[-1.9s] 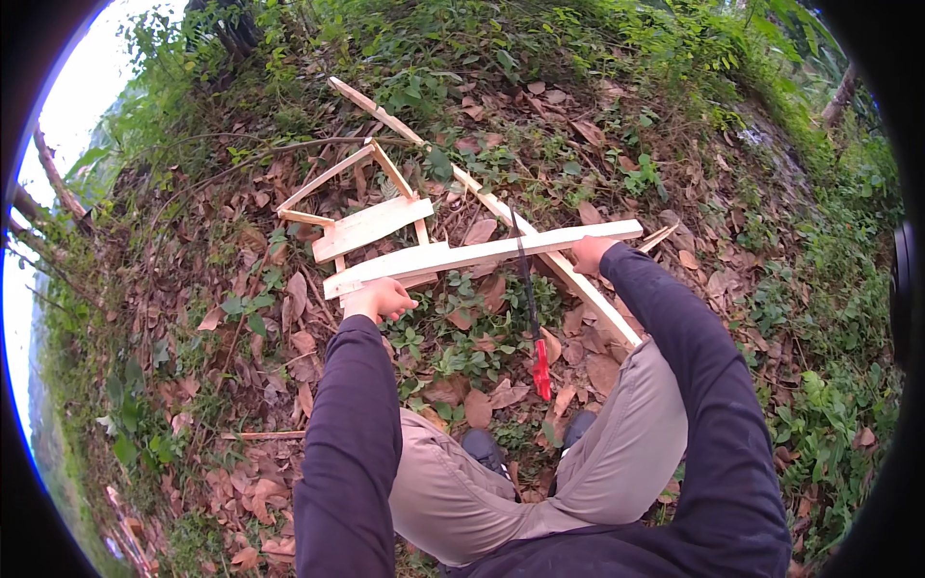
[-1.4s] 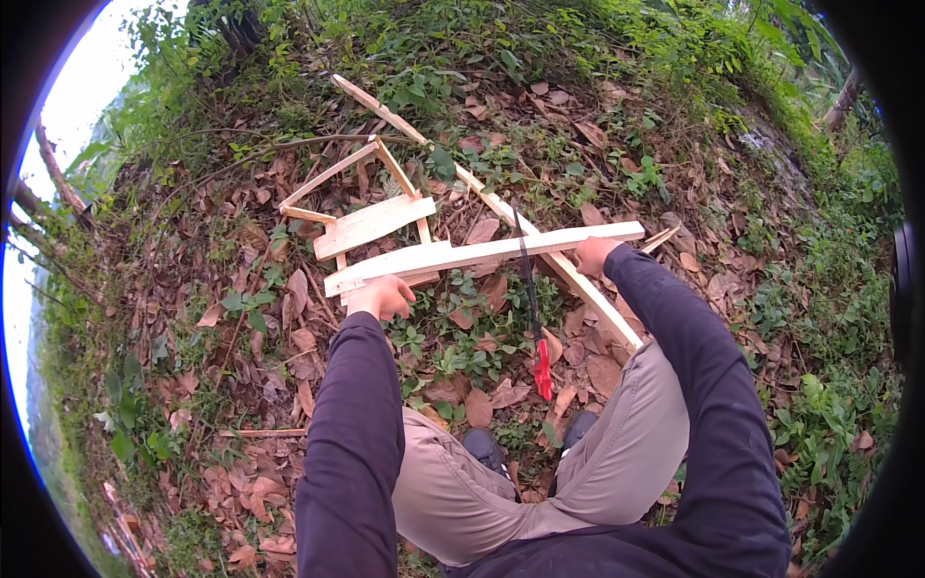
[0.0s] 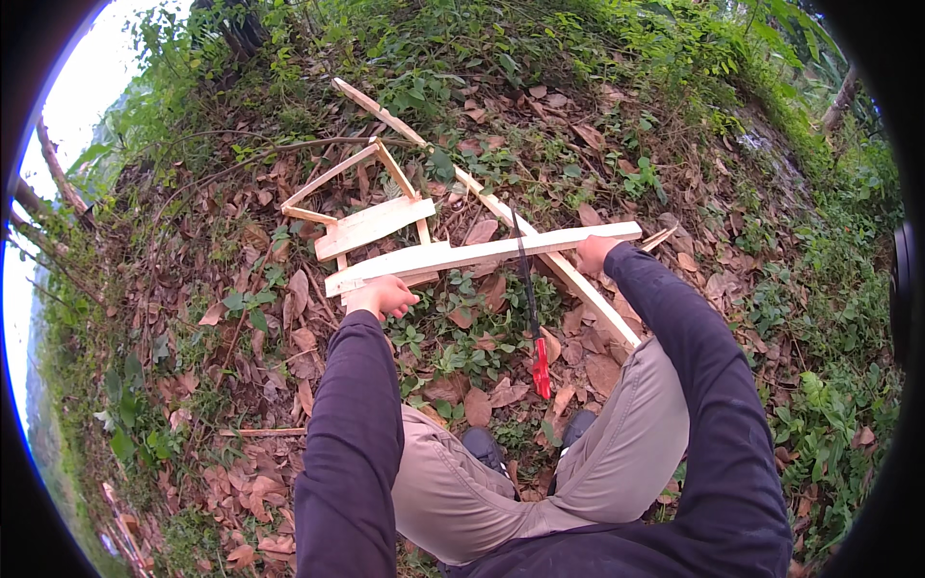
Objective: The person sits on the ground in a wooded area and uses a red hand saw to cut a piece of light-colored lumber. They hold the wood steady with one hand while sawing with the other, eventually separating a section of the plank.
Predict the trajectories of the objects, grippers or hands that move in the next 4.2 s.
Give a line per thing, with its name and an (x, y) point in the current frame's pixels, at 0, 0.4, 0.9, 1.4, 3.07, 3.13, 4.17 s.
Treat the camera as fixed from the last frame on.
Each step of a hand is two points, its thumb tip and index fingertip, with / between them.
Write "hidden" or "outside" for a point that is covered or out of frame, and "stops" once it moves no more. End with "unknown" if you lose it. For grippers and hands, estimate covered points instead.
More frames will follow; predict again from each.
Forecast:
right hand: (582, 271)/(590, 259) (581, 272)/(589, 260) (581, 275)/(587, 264) (581, 271)/(580, 263) (554, 300)/(558, 287) stops

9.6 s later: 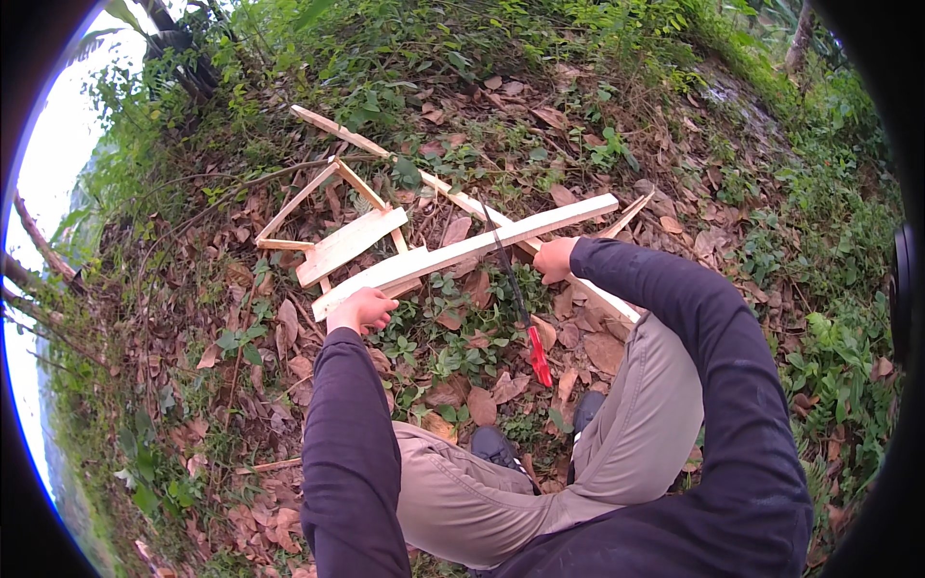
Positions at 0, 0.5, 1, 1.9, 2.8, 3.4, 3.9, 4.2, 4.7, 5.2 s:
red-handled hand saw: (523, 311) (523, 311) (523, 311) (523, 311) (524, 319) (533, 293) (540, 300) (521, 294) (514, 295) (510, 290)
left hand: (395, 303)/(387, 310) (394, 304)/(387, 308) (395, 237)/(380, 212) (462, 261)/(464, 236) (448, 275)/(441, 253) (452, 280)/(442, 259) (436, 276)/(433, 254) (432, 281)/(420, 259) (452, 270)/(439, 247) (444, 271)/(437, 246)

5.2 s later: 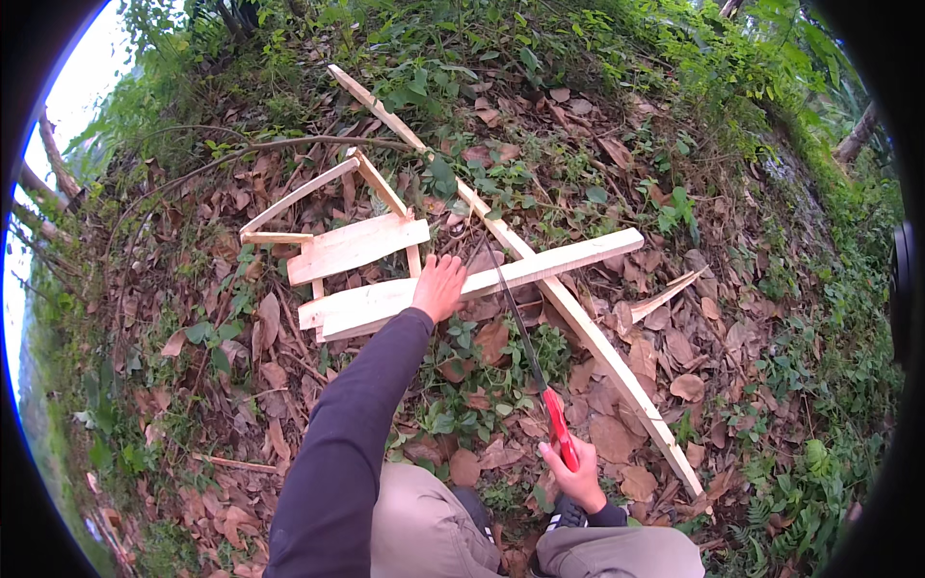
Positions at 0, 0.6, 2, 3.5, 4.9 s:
red-handled hand saw: (535, 367) (541, 368) (539, 386) (516, 335) (543, 380)
right hand: (546, 448)/(558, 459) (561, 441)/(564, 452) (553, 453)/(560, 465) (530, 408)/(543, 422) (549, 443)/(562, 457)

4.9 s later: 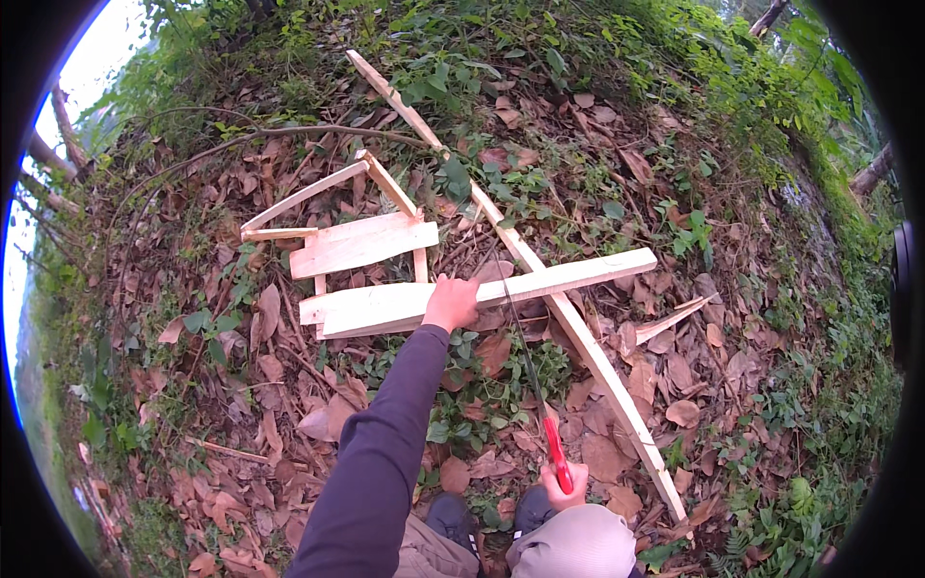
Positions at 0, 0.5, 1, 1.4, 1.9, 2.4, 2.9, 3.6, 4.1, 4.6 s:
red-handled hand saw: (539, 393) (526, 352) (518, 340) (524, 356) (521, 329) (532, 373) (523, 341) (524, 345) (548, 412) (531, 353)
left hand: (466, 310)/(466, 292) (468, 306)/(469, 289) (467, 310)/(465, 290) (467, 309)/(465, 292) (467, 309)/(466, 290) (471, 310)/(467, 291) (465, 305)/(464, 291) (460, 289)/(460, 288) stops
right hand: (540, 459)/(551, 474) (530, 425)/(538, 437) (528, 424)/(537, 437) (532, 437)/(540, 450) (519, 407)/(528, 414) (532, 440)/(543, 453) (536, 430)/(544, 443) (532, 437)/(538, 445) (548, 478)/(557, 490) (537, 436)/(548, 448)

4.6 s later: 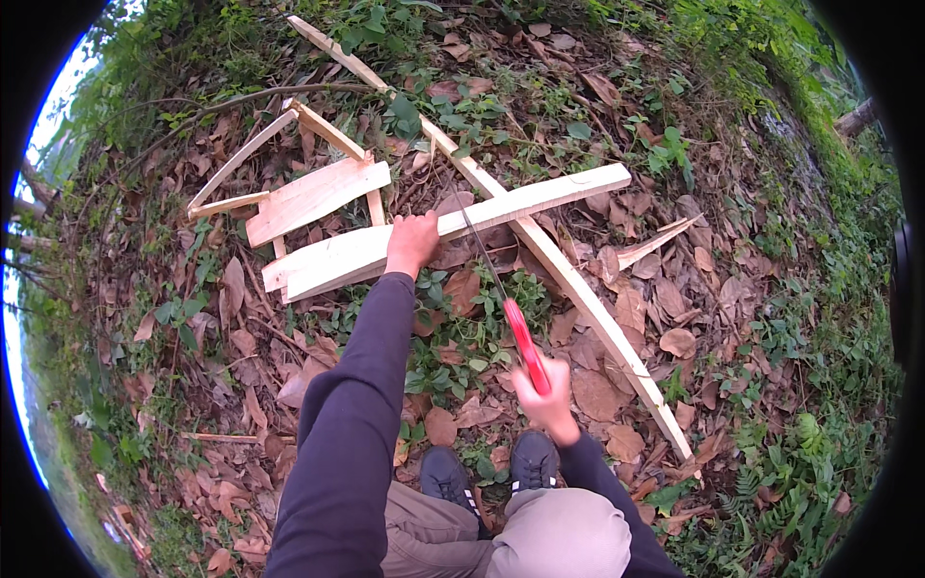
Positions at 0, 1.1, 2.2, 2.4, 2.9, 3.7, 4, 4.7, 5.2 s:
red-handled hand saw: (500, 285) (471, 246) (487, 271) (471, 235) (505, 319) (518, 335) (496, 300) (471, 236) (473, 227)
left hand: (428, 225)/(427, 225) (423, 235)/(422, 226) (430, 247)/(425, 230) (429, 245)/(424, 228) (428, 248)/(423, 231) (432, 250)/(427, 230) (431, 249)/(426, 229) (433, 249)/(429, 230) (438, 244)/(440, 224)
right hand: (518, 376)/(532, 388) (489, 326)/(497, 333) (501, 347)/(510, 355) (491, 326)/(500, 334) (516, 385)/(532, 397) (524, 390)/(534, 399) (513, 364)/(520, 371) (488, 312)/(501, 323) (493, 308)/(508, 321)

